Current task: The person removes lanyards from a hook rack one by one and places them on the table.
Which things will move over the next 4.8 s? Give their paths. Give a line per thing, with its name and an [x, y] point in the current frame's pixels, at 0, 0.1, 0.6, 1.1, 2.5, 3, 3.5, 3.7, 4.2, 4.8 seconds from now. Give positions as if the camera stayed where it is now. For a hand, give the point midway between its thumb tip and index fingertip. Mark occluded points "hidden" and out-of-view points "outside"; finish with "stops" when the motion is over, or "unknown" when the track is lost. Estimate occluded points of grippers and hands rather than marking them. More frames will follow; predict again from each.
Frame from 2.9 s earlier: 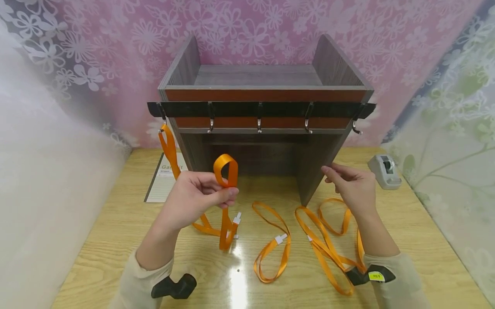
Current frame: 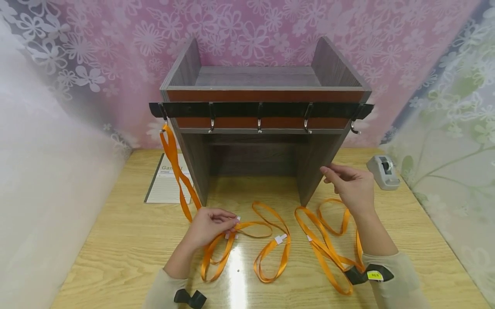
orange lanyard: [179, 176] [179, 176] [179, 176] [179, 176] [183, 174] [174, 164] [151, 155] [137, 161] [148, 173] [155, 200]
left hand: [243, 220] [240, 217] [200, 198] [176, 185] [194, 180] [191, 171] [169, 165] [156, 171] [162, 186] [168, 216]

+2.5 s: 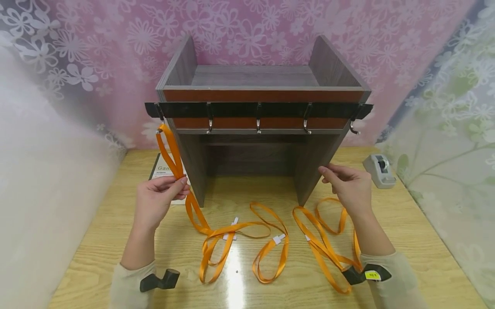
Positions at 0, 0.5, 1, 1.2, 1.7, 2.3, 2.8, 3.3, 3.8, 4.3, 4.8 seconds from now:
orange lanyard: [180, 176] [172, 166] [148, 158] [133, 164] [144, 177] [152, 204] [172, 226] [183, 240] [186, 249] [186, 245] [182, 241]
left hand: [192, 181] [188, 172] [166, 167] [152, 173] [159, 188] [166, 219] [181, 238] [185, 245] [183, 243] [178, 236] [174, 227]

